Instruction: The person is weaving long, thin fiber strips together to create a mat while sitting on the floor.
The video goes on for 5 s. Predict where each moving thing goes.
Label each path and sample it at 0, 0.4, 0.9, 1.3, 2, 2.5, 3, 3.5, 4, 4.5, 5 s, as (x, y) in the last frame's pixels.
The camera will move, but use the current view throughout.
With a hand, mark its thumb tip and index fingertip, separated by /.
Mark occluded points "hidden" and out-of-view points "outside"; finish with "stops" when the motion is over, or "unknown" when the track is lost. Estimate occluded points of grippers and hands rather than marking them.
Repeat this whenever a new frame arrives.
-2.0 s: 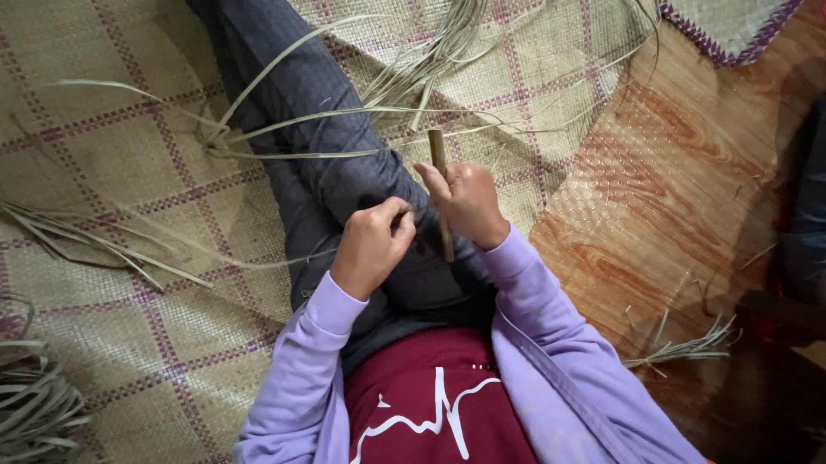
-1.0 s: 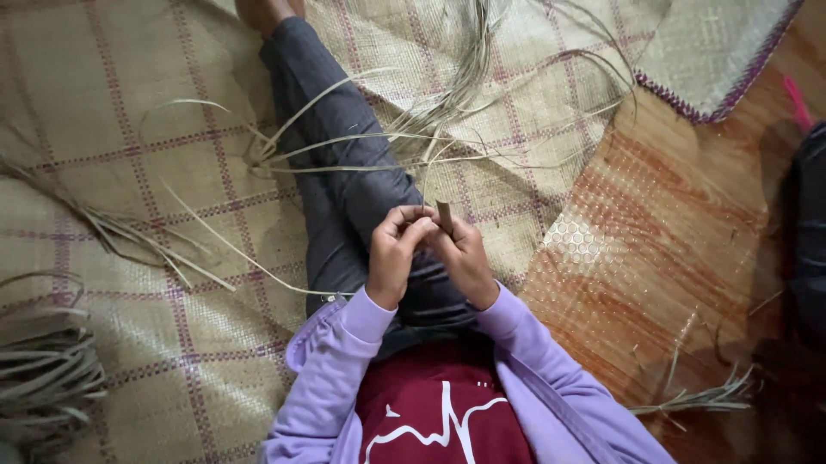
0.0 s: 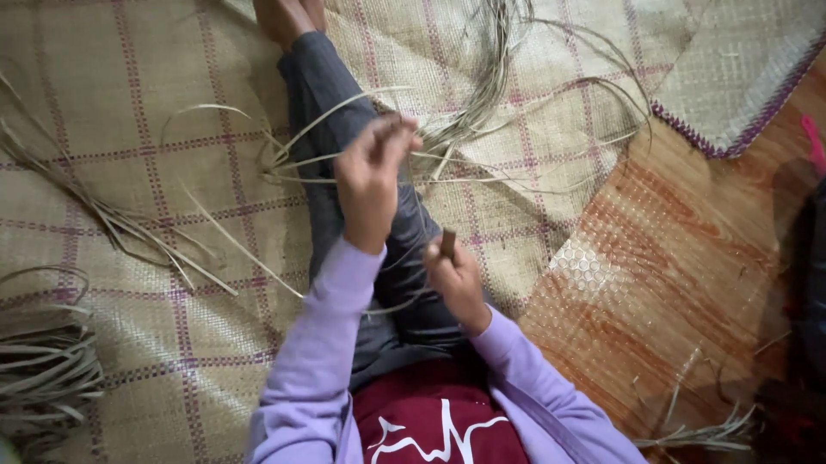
flat bamboo scraping stick: (448, 246) (446, 209) (448, 209) (441, 212) (433, 250) (419, 305) (418, 361) (496, 269) (501, 228) (503, 243) (602, 235)
joined bunch of long pale fiber strips: (277, 168) (279, 159) (281, 159) (279, 160) (280, 168) (282, 163) (280, 168) (287, 163) (301, 163) (307, 167) (311, 165)
left hand: (409, 131)/(415, 124) (429, 207)/(430, 202) (430, 205)/(433, 199) (425, 194)/(425, 190) (416, 170)/(415, 166) (406, 150)/(409, 149) (399, 152)/(402, 151) (414, 147)/(405, 120) (483, 233)/(477, 227) (476, 230)/(477, 230) (454, 232)/(453, 232)
right hand: (433, 249)/(427, 262) (432, 208)/(428, 216) (435, 209)/(428, 210) (425, 212)/(421, 221) (419, 253)/(413, 264) (416, 318)/(421, 316) (413, 363)/(416, 362) (462, 261)/(463, 279) (483, 215)/(475, 215) (499, 220)/(493, 214) (636, 206)/(610, 201)

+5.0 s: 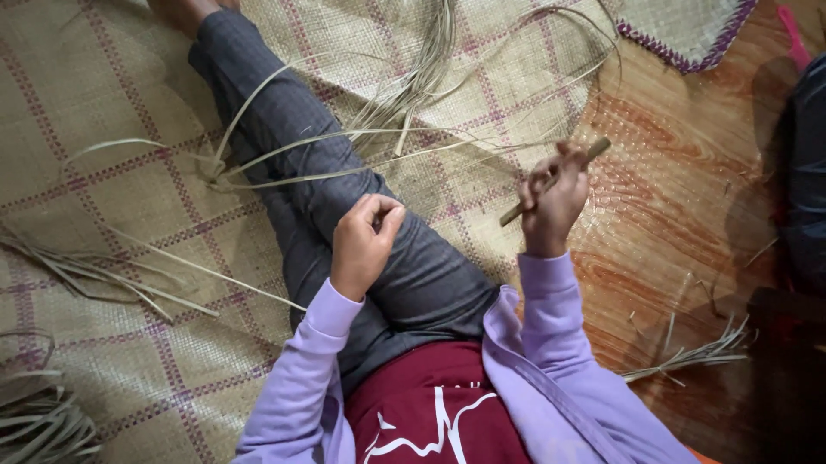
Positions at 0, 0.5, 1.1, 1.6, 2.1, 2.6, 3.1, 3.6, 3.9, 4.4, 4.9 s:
flat bamboo scraping stick: (555, 182) (429, 195) (450, 186) (502, 156) (434, 220) (417, 199) (495, 151) (444, 168) (395, 191) (436, 189) (386, 200)
joined bunch of long pale fiber strips: (217, 177) (233, 176) (226, 177) (220, 178) (231, 174) (227, 174) (224, 171) (217, 172) (213, 171) stops
left hand: (402, 213)/(401, 213) (412, 224)/(408, 223) (395, 254)/(390, 263) (339, 283)/(340, 289) (407, 241)/(404, 236) (415, 243)/(410, 266) (364, 294)/(370, 298) (368, 222)/(372, 228) (392, 212)/(392, 223) (311, 216)/(311, 221) (385, 221)/(381, 208)
right hand: (585, 144)/(558, 143) (407, 176)/(418, 202) (433, 154)/(448, 180) (498, 123)/(507, 153) (414, 206)/(422, 211) (402, 195)/(422, 213) (489, 116)/(498, 149) (452, 173)/(438, 163) (398, 202)/(405, 226) (441, 175)/(451, 210) (394, 200)/(395, 232)

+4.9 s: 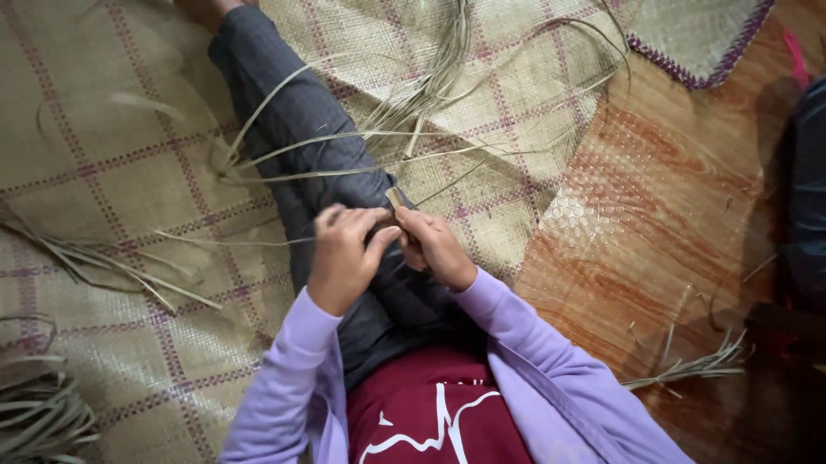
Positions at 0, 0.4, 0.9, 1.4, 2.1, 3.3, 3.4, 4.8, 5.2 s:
flat bamboo scraping stick: (399, 209) (403, 213) (563, 206) (446, 188) (450, 195) (473, 235) (433, 285) (510, 239) (496, 258)
joined bunch of long pale fiber strips: (230, 169) (217, 169) (221, 172) (220, 167) (222, 164) (221, 233) (219, 253) (194, 281) (182, 252)
left hand: (397, 230)/(394, 217) (390, 227)/(384, 231) (315, 209)/(314, 214) (393, 226)/(389, 235) (411, 204)/(411, 214) (404, 299)/(396, 299) (407, 306)/(402, 303) (443, 294)/(442, 293) (426, 281)/(420, 274)
right hand: (406, 209)/(405, 241) (410, 210)/(422, 243) (568, 181)/(568, 230) (440, 188)/(436, 182) (417, 192)/(414, 195) (477, 227)/(476, 255) (444, 283)/(437, 285) (483, 244)/(491, 235) (479, 259)/(475, 255)

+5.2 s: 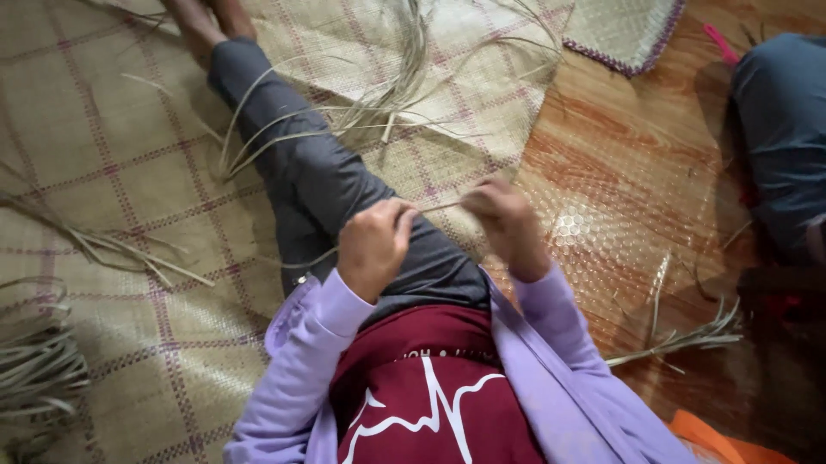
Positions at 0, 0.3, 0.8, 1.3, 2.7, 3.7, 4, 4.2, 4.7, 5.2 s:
flat bamboo scraping stick: (478, 202) (608, 169) (466, 198) (445, 207) (457, 213) (424, 227) (507, 189) (589, 156) (524, 179) (398, 212)
joined bunch of long pale fiber strips: (227, 173) (229, 162) (229, 153) (229, 157) (230, 155) (253, 185) (284, 228) (322, 228) (353, 229) (375, 229)
left hand: (413, 214)/(411, 214) (329, 211)/(326, 215) (387, 211)/(386, 208) (362, 230)/(366, 231) (390, 226)/(398, 228) (396, 232)/(394, 232) (372, 227)/(370, 229) (341, 220)/(335, 224) (356, 228)/(355, 227) (383, 232)/(383, 232)
right hand: (463, 203)/(459, 201) (600, 159)/(596, 152) (449, 183)/(447, 182) (428, 226)/(428, 226) (438, 234)/(439, 236) (411, 239)/(403, 226) (490, 185)/(493, 187) (560, 145)/(562, 146) (522, 165)/(513, 179) (398, 225)/(404, 225)

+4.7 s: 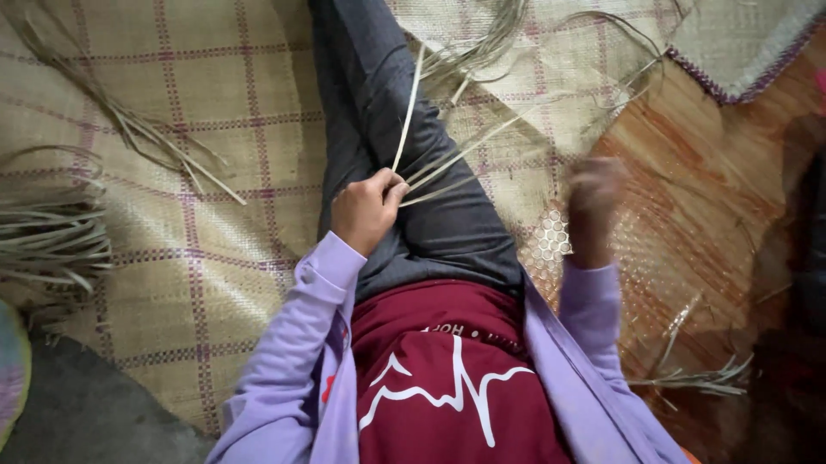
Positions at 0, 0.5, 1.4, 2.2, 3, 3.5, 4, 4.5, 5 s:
flat bamboo scraping stick: (587, 187) (449, 186) (514, 189) (447, 206) (462, 204) (480, 194) (443, 194) (450, 181) (478, 207)
joined bunch of long pale fiber strips: (398, 191) (423, 197) (330, 166) (318, 124) (317, 135) (323, 132) (318, 135) (318, 132) (314, 125)
left hand: (402, 191)/(400, 189) (432, 203)/(432, 203) (324, 163)/(322, 167) (433, 175)/(429, 180) (396, 155)/(394, 161) (298, 111)/(301, 118) (428, 167)/(427, 174) (420, 159)/(419, 160) (300, 109)/(292, 111)
right hand: (590, 172)/(576, 184) (447, 200)/(450, 201) (527, 168)/(515, 199) (453, 169)/(443, 200) (478, 171)/(463, 205) (500, 162)/(480, 195) (450, 163)/(437, 197) (460, 177)/(444, 216) (493, 192)/(474, 228)

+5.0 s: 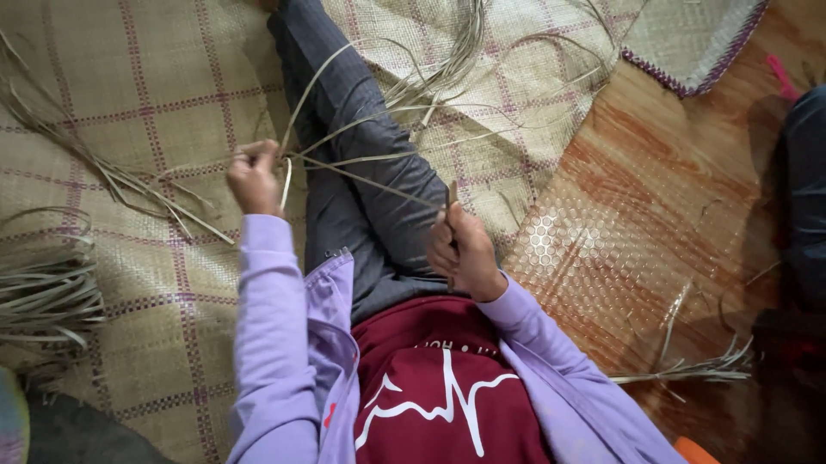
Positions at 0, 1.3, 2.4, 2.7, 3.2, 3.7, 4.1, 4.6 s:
flat bamboo scraping stick: (452, 217) (439, 209) (611, 232) (452, 188) (449, 181) (456, 201) (553, 194) (557, 177)
left hand: (277, 141)/(270, 143) (385, 178)/(380, 178) (304, 148)/(320, 176) (402, 188)/(401, 198) (397, 187)/(402, 187) (381, 181)/(379, 178) (329, 167)/(327, 165) (372, 168)/(370, 166)
right hand: (464, 200)/(450, 237) (447, 185)/(437, 223) (631, 235)/(597, 232) (423, 201)/(415, 178) (428, 196)/(425, 195) (436, 216)/(432, 215) (537, 199)/(532, 193) (543, 184)/(544, 164)

